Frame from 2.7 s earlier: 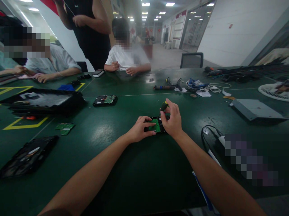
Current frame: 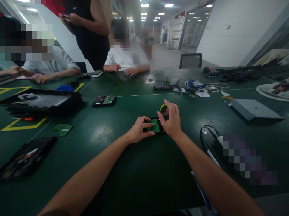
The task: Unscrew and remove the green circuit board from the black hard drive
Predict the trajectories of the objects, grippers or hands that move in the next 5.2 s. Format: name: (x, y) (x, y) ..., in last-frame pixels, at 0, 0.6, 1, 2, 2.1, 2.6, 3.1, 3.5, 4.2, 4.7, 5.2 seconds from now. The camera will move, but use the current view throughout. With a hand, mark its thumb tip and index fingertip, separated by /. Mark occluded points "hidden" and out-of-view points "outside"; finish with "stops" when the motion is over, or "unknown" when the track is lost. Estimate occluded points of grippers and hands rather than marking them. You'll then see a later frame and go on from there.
yellow and black screwdriver: (163, 109) (163, 107) (162, 108) (164, 110) (164, 109) (189, 113) (177, 119) (175, 118) hidden hidden (171, 121)
black hard drive with green circuit board: (157, 126) (156, 125) (157, 126) (157, 126) (157, 126) (159, 125) (159, 125) (159, 126) (156, 127) (152, 132) (154, 136)
left hand: (154, 134)/(156, 124) (154, 134)/(156, 125) (154, 134)/(156, 125) (154, 134)/(156, 125) (154, 134)/(156, 125) (154, 134)/(156, 124) (154, 134)/(155, 124) (154, 133)/(155, 120) (151, 137)/(149, 117) (147, 146)/(142, 123) (144, 146)/(145, 121)
right hand: (161, 113)/(165, 99) (162, 113)/(166, 100) (162, 113)/(166, 99) (160, 113)/(165, 100) (161, 113)/(166, 100) (185, 110)/(186, 105) (173, 119)/(173, 117) (172, 117)/(172, 118) (174, 116)/(174, 117) (176, 114)/(176, 114) (165, 122)/(165, 123)

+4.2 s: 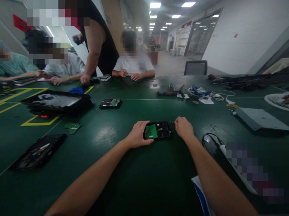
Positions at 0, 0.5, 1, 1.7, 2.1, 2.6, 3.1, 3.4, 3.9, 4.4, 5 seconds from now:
yellow and black screwdriver: hidden hidden (173, 127) (172, 131) (167, 138) (170, 130) (170, 128) (171, 128) (174, 126) hidden hidden
black hard drive with green circuit board: (158, 131) (154, 136) (155, 140) (155, 136) (151, 140) (153, 140) (152, 140) (153, 140) (156, 141) stops
left hand: (153, 141)/(151, 121) (148, 149)/(144, 126) (145, 149)/(147, 125) (146, 136)/(139, 126) (147, 137)/(142, 125) (147, 135)/(141, 126) (141, 134)/(142, 128) (143, 137)/(146, 129) (146, 139)/(150, 131) stops
right hand: (176, 121)/(176, 122) (178, 120)/(178, 120) (167, 126)/(167, 128) (163, 132)/(166, 134) (159, 144)/(164, 144) (162, 133)/(163, 132) (162, 131)/(164, 130) (164, 131)/(163, 130) (166, 127)/(166, 127) (161, 129)/(160, 130) (160, 129)/(160, 131)

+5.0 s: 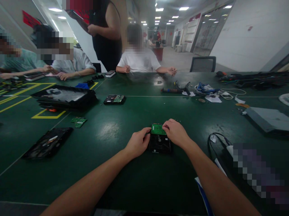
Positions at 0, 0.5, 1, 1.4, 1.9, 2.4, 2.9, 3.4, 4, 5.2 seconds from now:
yellow and black screwdriver: hidden hidden hidden hidden hidden (174, 127) (180, 126) (180, 112) (185, 110) (175, 113)
left hand: (149, 135)/(153, 128) (150, 136)/(153, 129) (152, 138)/(155, 131) (152, 138)/(155, 131) (151, 129)/(151, 122) (164, 135)/(154, 121) (158, 121)/(157, 118) (161, 125)/(160, 119) stops
right hand: (164, 126)/(164, 128) (165, 125)/(164, 127) (164, 126)/(163, 128) (166, 124)/(165, 127) (173, 122)/(172, 119) (169, 128)/(169, 129) (177, 120)/(175, 116) (176, 115)/(179, 106) (178, 115)/(189, 101) (169, 118)/(177, 105)

